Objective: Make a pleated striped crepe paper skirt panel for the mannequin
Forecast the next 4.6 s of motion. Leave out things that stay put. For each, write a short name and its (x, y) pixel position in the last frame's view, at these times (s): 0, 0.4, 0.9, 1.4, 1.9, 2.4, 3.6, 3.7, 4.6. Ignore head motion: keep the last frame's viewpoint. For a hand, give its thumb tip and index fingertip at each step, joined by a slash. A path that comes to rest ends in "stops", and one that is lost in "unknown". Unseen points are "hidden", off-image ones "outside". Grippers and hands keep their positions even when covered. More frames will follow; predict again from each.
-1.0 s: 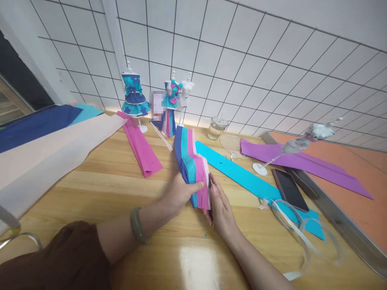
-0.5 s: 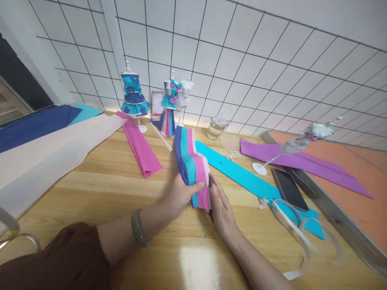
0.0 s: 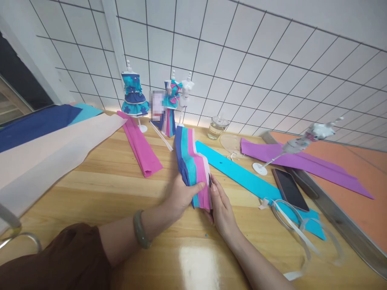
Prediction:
left hand: (205, 182)/(197, 169) (206, 182)/(197, 168) (205, 182)/(197, 169) (205, 182)/(197, 169) (205, 183)/(196, 170) (205, 183)/(197, 170) (210, 192)/(202, 178) stops

